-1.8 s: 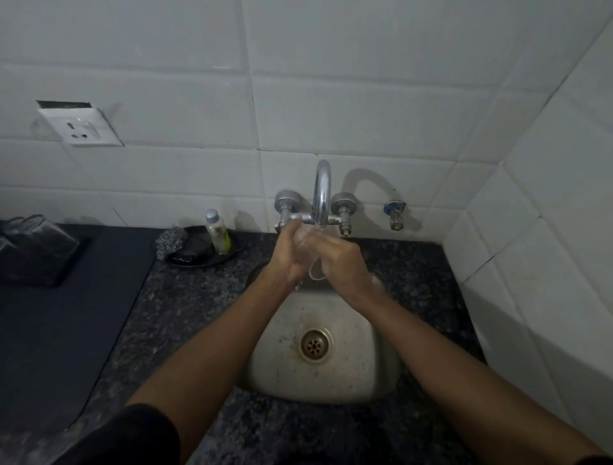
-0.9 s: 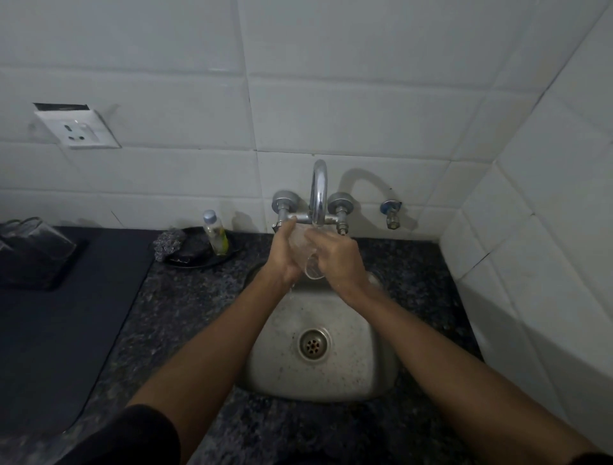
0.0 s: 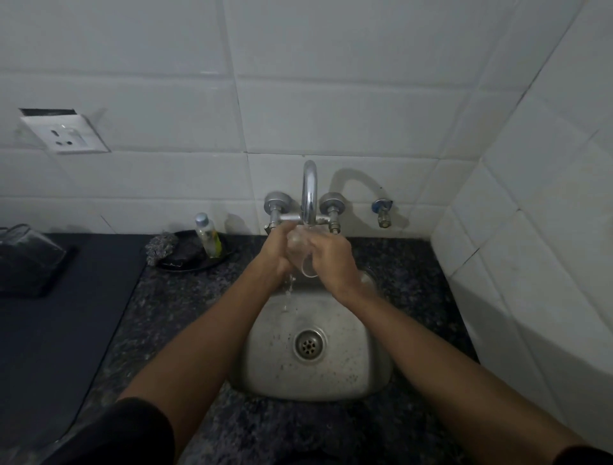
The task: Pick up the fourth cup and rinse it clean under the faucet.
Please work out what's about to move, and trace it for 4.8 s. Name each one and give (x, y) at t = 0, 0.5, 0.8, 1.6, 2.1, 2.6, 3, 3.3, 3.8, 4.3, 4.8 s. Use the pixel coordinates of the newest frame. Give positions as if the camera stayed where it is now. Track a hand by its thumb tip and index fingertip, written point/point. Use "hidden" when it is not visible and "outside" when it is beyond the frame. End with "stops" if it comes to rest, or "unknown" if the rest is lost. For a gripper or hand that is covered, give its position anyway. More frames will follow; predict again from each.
clear drinking glass: (302, 250) (299, 253) (299, 250) (299, 249) (299, 257) (320, 255) (316, 255) (323, 259) stops
left hand: (303, 224)/(315, 231) (293, 221)/(316, 229) (291, 220)/(315, 229) (288, 220)/(307, 225) (295, 215)/(302, 224) (314, 260)/(320, 229) (301, 263)/(310, 235) (303, 265)/(311, 241) (313, 258)/(318, 237) (313, 262)/(320, 235) (309, 254)/(318, 234)
right hand: (308, 241)/(300, 232) (307, 243)/(297, 229) (311, 240)/(304, 228) (315, 244)/(311, 249) (299, 265)/(297, 262) (308, 273)/(317, 256) (313, 275)/(319, 242) (310, 263)/(319, 258) (314, 268)/(324, 243) (310, 274)/(319, 240) (312, 263)/(318, 247)

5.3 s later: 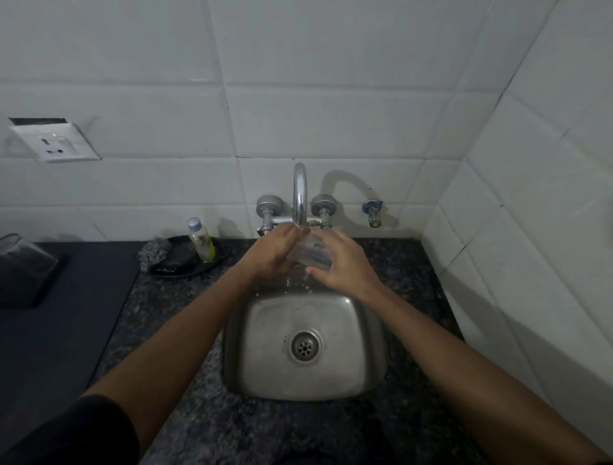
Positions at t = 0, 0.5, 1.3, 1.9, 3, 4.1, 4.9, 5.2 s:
clear drinking glass: (311, 250) (315, 249) (298, 253) (300, 251) (293, 261) (296, 255) stops
left hand: (302, 257)/(306, 233) (300, 258)/(307, 236) (300, 240)/(310, 250) (296, 250)/(310, 248) (294, 250)/(306, 252) (287, 247)/(301, 249) (297, 250)/(303, 251) (291, 246)/(306, 250)
right hand: (306, 269)/(312, 234) (301, 260)/(314, 230) (310, 273)/(295, 254) (297, 273)/(305, 270) (324, 267)/(321, 267) (317, 270)/(314, 269) (317, 267)/(313, 268) (312, 265)/(310, 266)

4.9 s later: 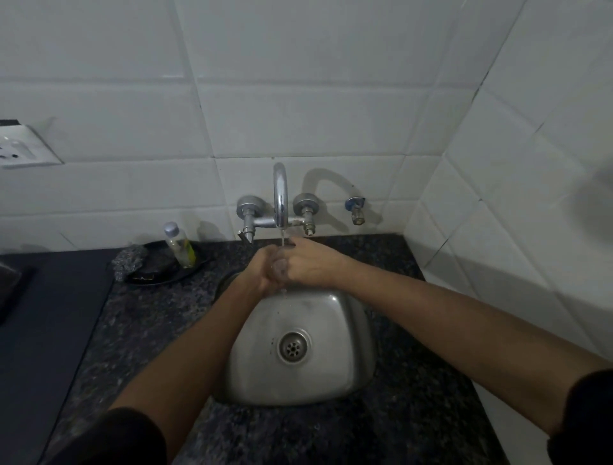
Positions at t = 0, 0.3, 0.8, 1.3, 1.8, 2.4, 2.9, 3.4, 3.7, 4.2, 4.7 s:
left hand: (281, 252)/(287, 253) (274, 249)/(290, 252) (278, 248)/(286, 247) (273, 256)/(285, 254) (266, 249)/(282, 250) (267, 243)/(287, 245) (258, 235)/(279, 242) (282, 240)/(279, 235) (300, 256)/(288, 236) (257, 240)/(242, 239) (248, 240)/(247, 242)
right hand: (302, 269)/(297, 270) (297, 267)/(295, 268) (301, 272)/(298, 271) (285, 277)/(286, 266) (291, 261)/(292, 268) (277, 276)/(278, 260) (274, 279)/(262, 262) (288, 287)/(295, 267) (277, 292)/(282, 262) (271, 288)/(279, 255) (265, 286)/(278, 256)

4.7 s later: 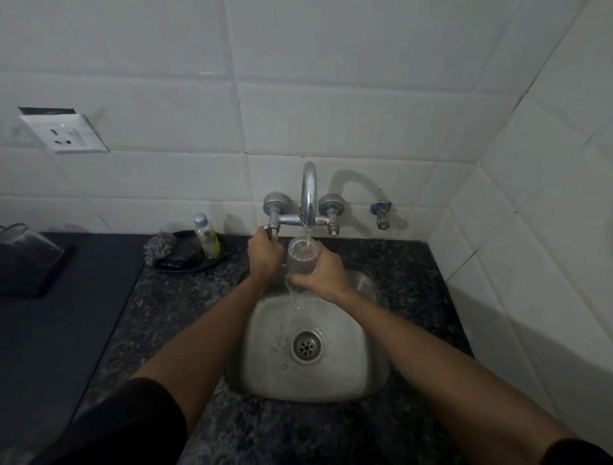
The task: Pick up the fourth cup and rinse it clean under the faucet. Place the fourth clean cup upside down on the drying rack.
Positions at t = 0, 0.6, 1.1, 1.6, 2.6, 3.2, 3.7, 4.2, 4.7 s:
clear drinking glass: (302, 263) (302, 263) (301, 266) (311, 266) (311, 268) (185, 273) (8, 262) outside (1, 261)
left hand: (273, 235)/(271, 237) (274, 235)/(273, 238) (272, 254)/(274, 241) (279, 274)/(270, 253) (270, 277)/(259, 256) (148, 308)/(132, 293) (12, 324)/outside (26, 310)/outside (27, 310)/outside
right hand: (287, 281)/(301, 252) (285, 277)/(303, 248) (280, 276)/(303, 252) (289, 273)/(315, 254) (294, 279)/(316, 257) (160, 296)/(184, 264) outside/(15, 254) outside/(2, 250) outside/(9, 246)

